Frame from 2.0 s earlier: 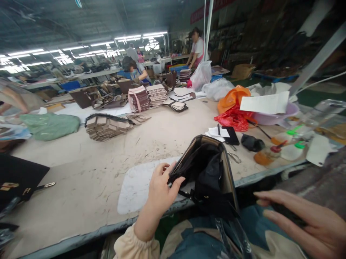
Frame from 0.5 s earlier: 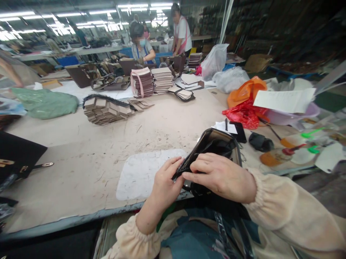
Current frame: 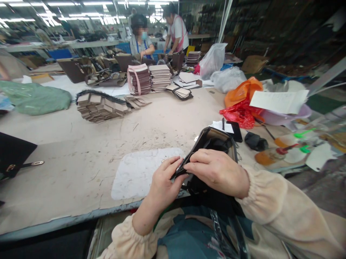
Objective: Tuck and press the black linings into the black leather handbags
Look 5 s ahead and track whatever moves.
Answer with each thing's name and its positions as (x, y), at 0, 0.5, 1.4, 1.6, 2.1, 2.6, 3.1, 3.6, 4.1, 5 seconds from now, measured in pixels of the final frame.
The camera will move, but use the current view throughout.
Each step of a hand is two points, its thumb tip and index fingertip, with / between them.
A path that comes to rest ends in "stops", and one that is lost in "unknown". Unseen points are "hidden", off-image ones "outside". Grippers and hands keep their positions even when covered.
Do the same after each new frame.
left hand: (185, 174)/(184, 159) (184, 174)/(184, 159) (183, 174)/(184, 160) (181, 173)/(183, 161) (178, 172)/(181, 164) (180, 169)/(182, 163) (177, 168)/(179, 162) (178, 168)/(180, 164) (178, 167)/(180, 164) (178, 165)/(179, 158)
right hand: (192, 171)/(186, 169) (187, 168)/(190, 169) (188, 169)/(187, 170) (186, 166)/(187, 168) (185, 163)/(188, 166) (185, 160)/(189, 163) (192, 162)/(194, 164) (191, 155)/(195, 159) (190, 154)/(195, 158) (193, 156)/(196, 160)

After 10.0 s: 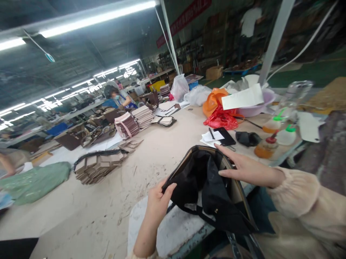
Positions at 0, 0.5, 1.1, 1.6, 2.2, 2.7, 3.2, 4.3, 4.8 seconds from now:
black leather handbag with black lining: (207, 187) (220, 214) (212, 216) (210, 215) (207, 212) (209, 207) (213, 213) (211, 213) (216, 212)
left hand: (175, 184)/(175, 178) (181, 218)/(182, 206) (185, 215)/(183, 211) (186, 215)/(185, 209) (184, 215)/(186, 207) (182, 219)/(187, 205) (187, 217)/(186, 203) (189, 220)/(188, 205) (185, 216)/(189, 210)
right hand: (222, 170)/(216, 143) (232, 190)/(219, 163) (184, 222)/(173, 219) (185, 217)/(175, 217) (180, 216)/(180, 219) (187, 210)/(184, 215) (187, 218)/(188, 213) (185, 211)/(191, 216) (188, 210)/(196, 210)

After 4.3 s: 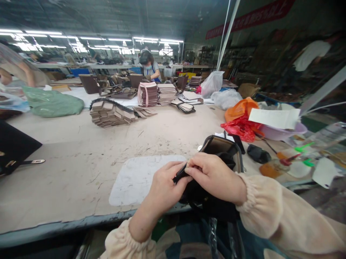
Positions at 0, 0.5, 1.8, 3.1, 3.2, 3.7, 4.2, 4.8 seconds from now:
black leather handbag with black lining: (214, 178) (217, 180) (214, 173) (213, 173) (211, 171) (211, 170) stops
left hand: (189, 177)/(192, 166) (188, 172)/(191, 170) (186, 169)/(187, 170) (193, 163)/(192, 163) (191, 161)/(189, 163) (190, 159)/(187, 162) (191, 161)/(188, 164) (191, 162)/(188, 165)
right hand: (189, 169)/(191, 175) (192, 168)/(196, 174) (200, 157)/(203, 159) (203, 156)/(200, 154) (205, 158)/(202, 149) (209, 149)/(207, 153) (209, 148)/(209, 151) (210, 149)/(208, 141)

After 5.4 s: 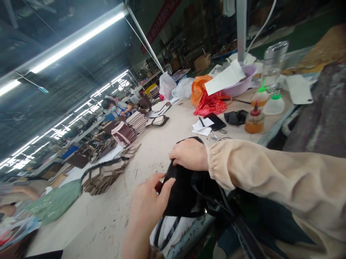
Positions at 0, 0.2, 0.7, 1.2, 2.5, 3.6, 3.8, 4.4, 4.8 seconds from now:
left hand: (172, 179)/(169, 180) (169, 169)/(168, 180) (169, 170)/(167, 180) (170, 170)/(168, 180) (170, 163)/(169, 170) (171, 156)/(171, 162) (167, 156)/(168, 165) (174, 154)/(171, 163) (174, 154)/(173, 162)
right hand: (174, 163)/(175, 162) (175, 162)/(172, 158) (177, 156)/(171, 152) (177, 155)/(173, 150) (175, 150)/(170, 147) (176, 150)/(176, 148) (176, 150)/(176, 149) (177, 148)/(176, 147) (179, 147)/(170, 136)

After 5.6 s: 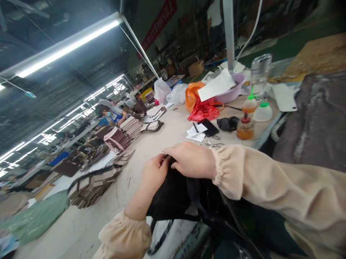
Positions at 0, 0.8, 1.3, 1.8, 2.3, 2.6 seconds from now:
black leather handbag with black lining: (185, 187) (187, 192) (185, 192) (193, 189) (193, 202) (191, 208)
left hand: (169, 158)/(171, 160) (173, 153)/(173, 159) (162, 152)/(166, 162) (160, 190)/(155, 204) (163, 230)/(160, 251) (180, 204)/(177, 190)
right hand: (175, 163)/(166, 156) (236, 257)/(218, 206) (244, 236)/(220, 191) (250, 226)/(228, 183) (238, 184)/(212, 166) (221, 177)/(201, 158)

